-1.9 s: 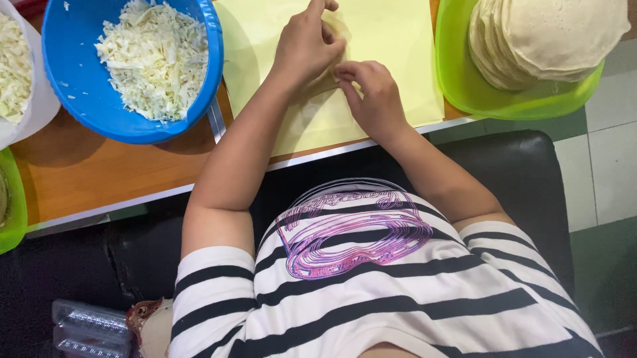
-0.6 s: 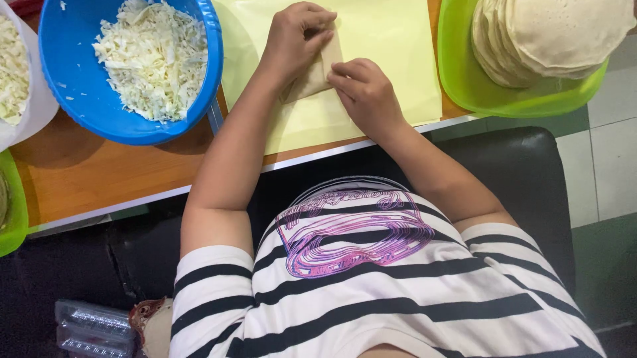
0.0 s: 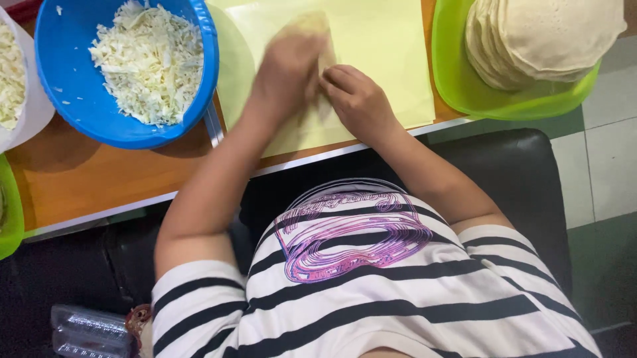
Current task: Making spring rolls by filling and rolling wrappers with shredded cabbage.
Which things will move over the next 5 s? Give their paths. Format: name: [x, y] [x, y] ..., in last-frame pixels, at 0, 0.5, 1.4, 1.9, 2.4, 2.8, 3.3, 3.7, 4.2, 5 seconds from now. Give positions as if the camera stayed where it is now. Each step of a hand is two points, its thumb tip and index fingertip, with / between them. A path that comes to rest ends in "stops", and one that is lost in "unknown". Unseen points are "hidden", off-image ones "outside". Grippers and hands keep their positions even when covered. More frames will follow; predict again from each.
thin round spring roll wrapper: [317, 48] [301, 49] [299, 47] [302, 52] [303, 52] [302, 51] [301, 50] [303, 51] [301, 50] [298, 49]
left hand: [317, 62]/[324, 43] [325, 106]/[318, 60] [342, 118]/[319, 61] [349, 128]/[331, 73] [352, 129]/[336, 73] [353, 130]/[335, 73] [353, 127]/[337, 70] [315, 106]/[309, 69] [292, 98]/[292, 77] [297, 81]/[293, 67]
right hand: [328, 91]/[321, 80] [337, 91]/[320, 77] [324, 60]/[317, 39] [330, 35]/[314, 26] [322, 12]/[332, 14] [328, 20]/[327, 15] [339, 42]/[322, 23] [329, 94]/[317, 63] [316, 108]/[304, 79] [318, 102]/[311, 75]

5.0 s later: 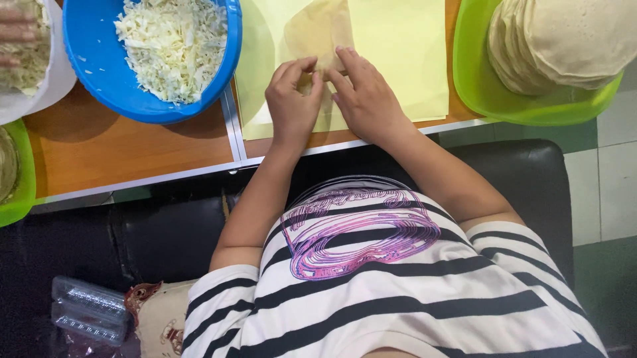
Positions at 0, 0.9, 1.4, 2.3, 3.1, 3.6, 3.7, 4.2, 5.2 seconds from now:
thin round spring roll wrapper: [318, 42] [330, 39] [334, 38] [328, 38] [327, 34] [329, 33] [329, 32] [329, 29] [326, 20]
left hand: [315, 74]/[312, 60] [331, 82]/[324, 40] [325, 70]/[332, 40] [325, 71]/[319, 52] [320, 43]/[315, 34] [318, 47]/[317, 39] [318, 46]/[318, 39] [321, 54]/[317, 36] [315, 52]/[316, 19]
right hand: [334, 97]/[330, 69] [348, 82]/[334, 59] [344, 82]/[336, 66] [338, 60]/[335, 46] [338, 42]/[339, 28] [347, 41]/[345, 30] [348, 40]/[346, 32] [340, 52]/[335, 30] [336, 19]/[335, 3]

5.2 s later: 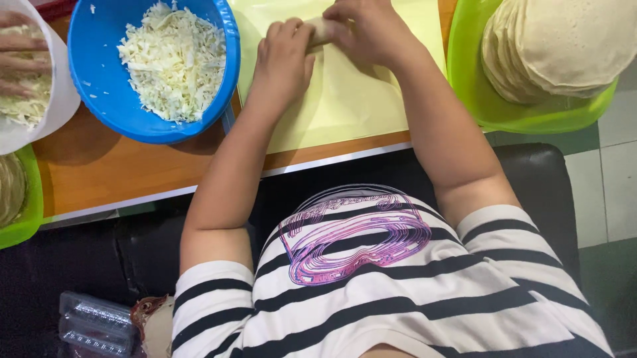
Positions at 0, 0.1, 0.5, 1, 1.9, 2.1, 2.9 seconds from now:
left hand: [311, 61]/[311, 30] [314, 57]/[310, 29] [312, 25]/[307, 7] [324, 38]/[325, 12] [302, 22]/[306, 6] [303, 22]/[309, 11] [307, 23]/[313, 14]
right hand: [331, 29]/[329, 14] [333, 45]/[329, 15] [340, 9]/[333, 2] [341, 8]/[327, 17] [334, 19]/[329, 7] [333, 20]/[328, 13] [329, 33]/[322, 20]

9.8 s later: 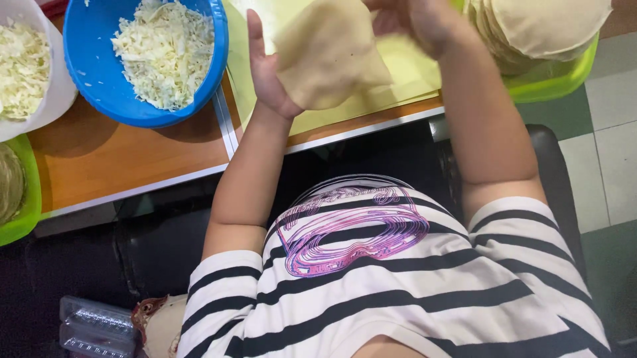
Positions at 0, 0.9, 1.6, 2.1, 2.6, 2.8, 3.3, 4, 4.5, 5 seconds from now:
thin round spring roll wrapper: [328, 54] [336, 70] [322, 87] [322, 52] [323, 52] [322, 49] [320, 48] [319, 50] [317, 50] [323, 48]
left hand: [247, 16]/[327, 11] [284, 71]/[299, 43] [305, 89]/[318, 72] [297, 56]/[297, 26] [286, 40]/[294, 23] [281, 34]/[288, 14] [279, 31]/[278, 6] [276, 33]/[296, 11] [293, 27]/[296, 6] [306, 51]/[298, 32]
right hand: outside/[348, 11] [336, 53]/[319, 47] [370, 89]/[352, 75] [354, 41]/[333, 14] [357, 36]/[333, 8] [364, 39]/[336, 13] [349, 8]/[355, 4] [325, 15]/[327, 6] [320, 14]/[317, 5] [343, 1]/outside

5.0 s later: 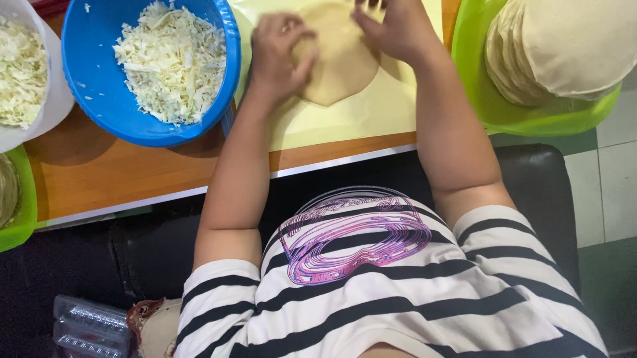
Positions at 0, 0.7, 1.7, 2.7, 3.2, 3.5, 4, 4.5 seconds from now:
left hand: [317, 56]/[310, 36] [332, 110]/[326, 78] [299, 56]/[284, 53] [304, 39]/[294, 13] [300, 26]/[297, 20] [294, 36]/[302, 27] [296, 37]/[312, 21] [320, 46]/[324, 25]
right hand: [356, 8]/outside [352, 84]/[351, 73] [362, 47]/[374, 44] [336, 19]/outside [329, 20]/[338, 7] [327, 17]/[334, 11] [331, 21]/[330, 7] [368, 16]/[379, 2]

